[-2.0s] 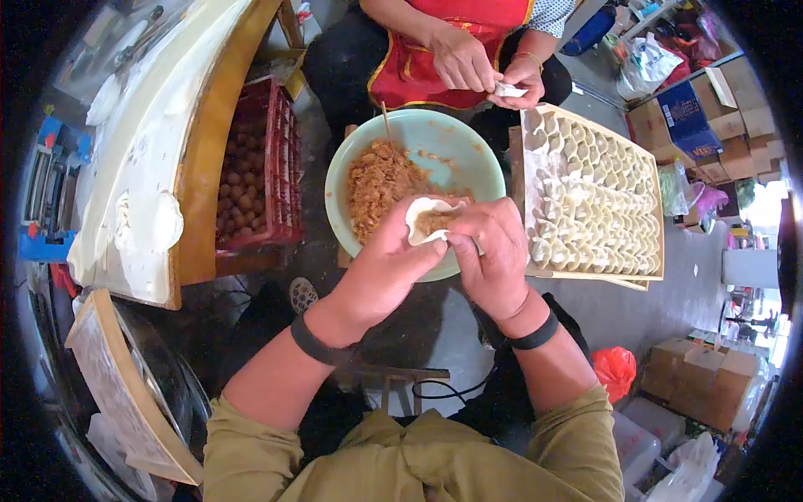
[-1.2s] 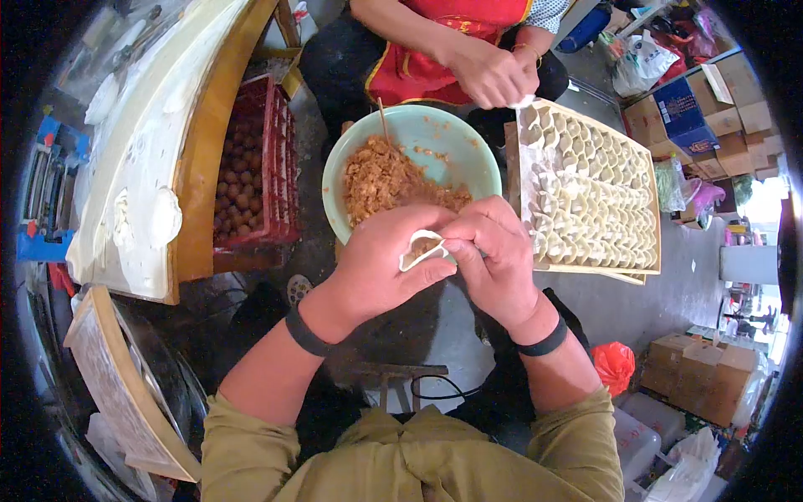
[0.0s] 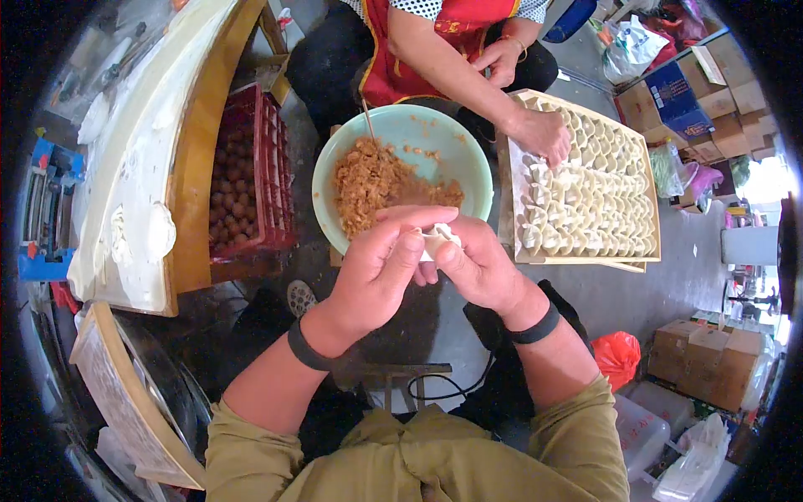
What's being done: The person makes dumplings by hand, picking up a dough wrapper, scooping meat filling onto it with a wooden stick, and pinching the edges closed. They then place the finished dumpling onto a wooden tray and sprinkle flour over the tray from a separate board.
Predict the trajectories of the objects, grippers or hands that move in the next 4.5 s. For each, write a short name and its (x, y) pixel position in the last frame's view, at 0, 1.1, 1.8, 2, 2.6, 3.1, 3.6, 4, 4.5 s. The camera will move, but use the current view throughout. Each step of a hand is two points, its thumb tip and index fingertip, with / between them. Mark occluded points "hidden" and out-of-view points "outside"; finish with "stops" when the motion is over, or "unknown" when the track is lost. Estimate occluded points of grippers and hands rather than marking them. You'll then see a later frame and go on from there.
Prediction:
white dumpling with meat filling: (434, 241) (440, 266) (480, 234) (483, 218) (491, 230) (491, 226) (495, 237) (487, 237) (496, 235)
left hand: (413, 232)/(447, 217) (427, 225)/(455, 224) (495, 239)/(465, 171) (484, 232)/(481, 196) (489, 238)/(488, 203) (490, 238)/(492, 210) (486, 245)/(487, 218) (486, 245)/(485, 219) (490, 240)/(489, 220)
right hand: (447, 247)/(408, 252) (455, 232)/(433, 250) (506, 226)/(476, 202) (476, 238)/(501, 169) (502, 240)/(508, 222) (505, 235)/(514, 223) (513, 227)/(518, 206) (506, 232)/(509, 227) (516, 226)/(518, 214)

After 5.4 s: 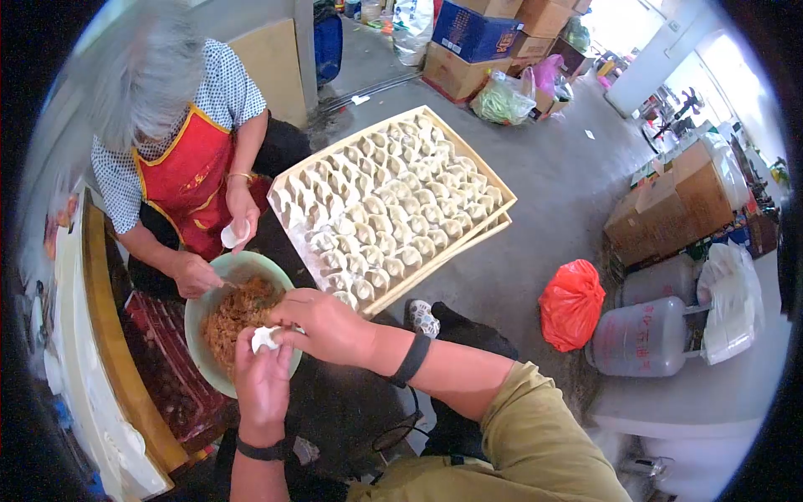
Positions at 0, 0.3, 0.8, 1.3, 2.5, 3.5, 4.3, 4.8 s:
white dumpling with meat filling: (265, 338) (274, 346) (292, 302) (307, 268) hidden hidden hidden hidden
round dough wrapper / dumpling: hidden hidden hidden hidden hidden (127, 459) (141, 409) (153, 394)
flat wooden filling stick: hidden hidden hidden hidden (238, 354) (238, 351) (257, 339) (270, 347)
left hand: (265, 345)/(256, 326) (283, 344)/(276, 325) (254, 349)/(251, 331) (243, 348)/(242, 332) (140, 396)/(129, 392) (122, 452)/(120, 445) (125, 415)/(127, 397) (136, 398)/(139, 380)
right hand: (283, 335)/(280, 325) (297, 350)/(280, 340) (333, 253)/(309, 250) (329, 269)/(311, 265) (271, 360)/(253, 344) (265, 353)/(252, 345) (275, 333)/(264, 334) (283, 332)/(280, 334)

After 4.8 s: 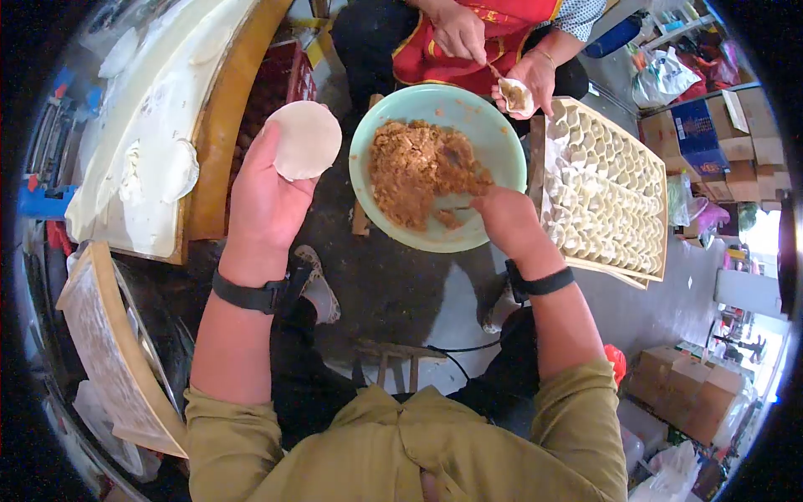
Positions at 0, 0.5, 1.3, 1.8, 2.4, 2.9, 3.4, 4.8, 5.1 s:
round dough wrapper / dumpling: (304, 139) (334, 157) (382, 179) (374, 177) (395, 180) (376, 170) (381, 164) (472, 226) (475, 228)
flat wooden filling stick: (457, 208) (454, 218) (470, 203) (455, 226) (425, 182) (426, 188) (429, 184) hidden hidden
left hand: (270, 123)/(296, 109) (309, 140)/(331, 131) (336, 152)/(383, 144) (335, 148)/(377, 144) (335, 148)/(399, 145) (311, 144)/(376, 132) (327, 138)/(383, 129) (497, 242)/(495, 197) (496, 237)/(496, 207)
right hand: (490, 210)/(478, 207) (482, 220)/(462, 216) (514, 216)/(499, 204) (494, 220)/(483, 221) (486, 212)/(463, 190) (489, 218)/(469, 195) (452, 204)/(441, 185) (495, 223)/(501, 214) (492, 225)/(497, 220)

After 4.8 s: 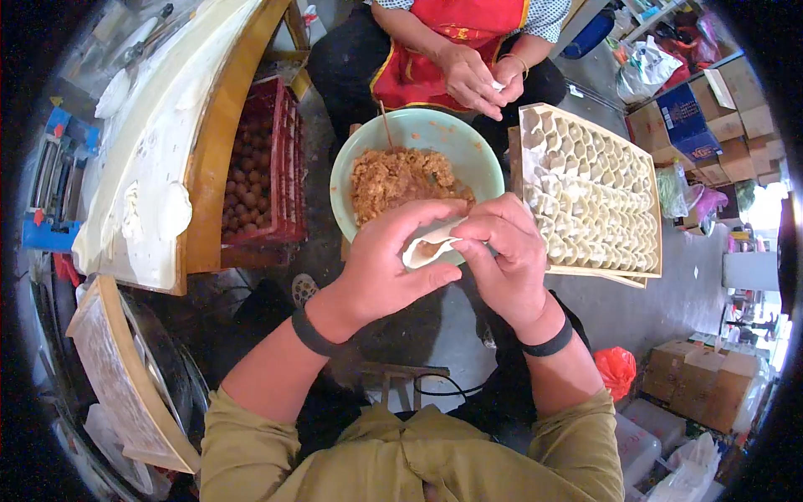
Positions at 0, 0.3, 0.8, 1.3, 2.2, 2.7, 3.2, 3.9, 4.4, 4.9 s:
round dough wrapper / dumpling: (430, 247) (434, 248) (457, 231) (450, 243) (443, 260) (445, 259) (460, 245) (463, 233) (465, 248) (449, 213)
left hand: (456, 260)/(451, 217) (454, 255)/(454, 226) (429, 217)/(460, 207) (439, 223)/(464, 213) (438, 228)/(463, 230) (442, 229)/(467, 232) (458, 229)/(468, 196) (464, 245)/(466, 196) (461, 245)/(468, 225) (440, 221)/(443, 198)
right hand: (454, 241)/(457, 232) (452, 244)/(454, 238) (486, 242)/(424, 217) (457, 228)/(426, 246) (444, 230)/(430, 246) (449, 231)/(435, 255) (475, 224)/(443, 236) (471, 231)/(476, 219) (471, 230)/(471, 221) (474, 222)/(474, 216)

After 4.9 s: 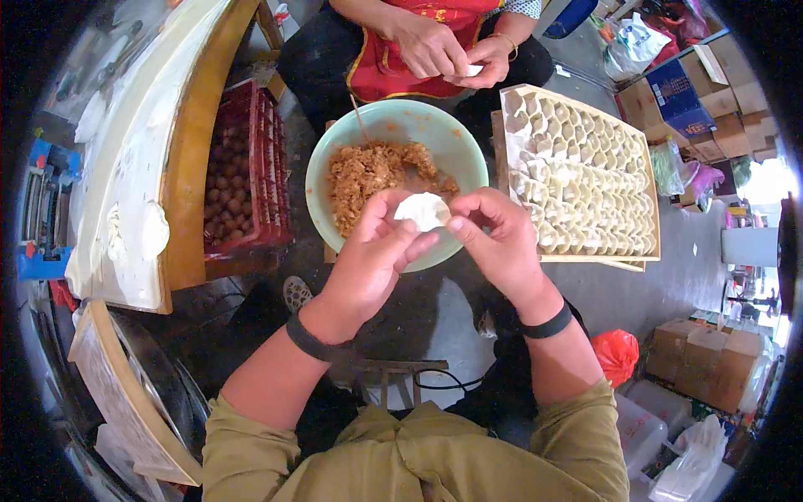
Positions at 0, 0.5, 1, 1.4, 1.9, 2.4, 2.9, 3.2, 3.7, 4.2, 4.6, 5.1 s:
round dough wrapper / dumpling: (423, 211) (425, 227) (421, 231) (438, 229) (575, 184) (440, 241) (107, 243) hidden hidden hidden hidden hidden
flat wooden filling stick: hidden hidden hidden hidden hidden hidden (411, 233) (401, 247) (477, 282) (521, 291) (517, 301) hidden
empty floured wooden tray: (130, 397) (130, 397) (130, 397) (130, 397) (130, 397) (130, 397) (130, 397) (130, 397) (130, 397) (121, 400) (115, 399) (75, 406)
left hand: (413, 220)/(416, 195) (422, 234)/(426, 205) (420, 236)/(426, 208) (423, 231)/(427, 210) (397, 207)/(401, 196) (442, 246)/(448, 218) (105, 238)/(102, 230) (119, 279)/(103, 270) (129, 439)/(113, 449) (153, 446)/(149, 444) (151, 455)/(149, 442) (121, 467)/(114, 445)
right hand: (451, 219)/(451, 212) (446, 222)/(446, 210) (445, 246)/(439, 232) (463, 243)/(455, 231) (584, 196)/(583, 188) (471, 267)/(463, 245) (452, 266)/(446, 253) (463, 268)/(454, 260) (514, 293)/(509, 283) (544, 306)/(541, 296) (537, 311)/(532, 302) (501, 316)/(499, 308)

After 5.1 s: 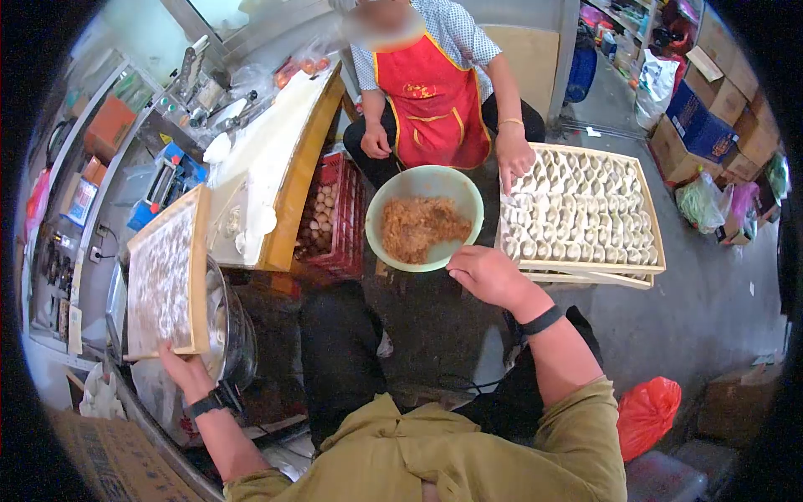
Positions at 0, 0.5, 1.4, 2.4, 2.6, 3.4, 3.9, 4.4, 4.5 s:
empty floured wooden tray: (168, 276) (234, 194) (303, 163) (558, 164) stops
left hand: (166, 338)/(170, 328) (217, 255)/(219, 240) (302, 202)/(293, 204) (301, 187)/(329, 190) (310, 185)/(334, 187) (361, 183)/(382, 187) (364, 189)/(382, 191) (362, 185)/(379, 188) (360, 181)/(378, 184)
right hand: (455, 274)/(456, 270) (460, 274)/(458, 267) (403, 249)/(400, 228) (399, 261)/(397, 241) (410, 283)/(407, 263) (440, 306)/(439, 291) (481, 284)/(489, 264) (469, 293)/(474, 272) (468, 290)/(473, 269)

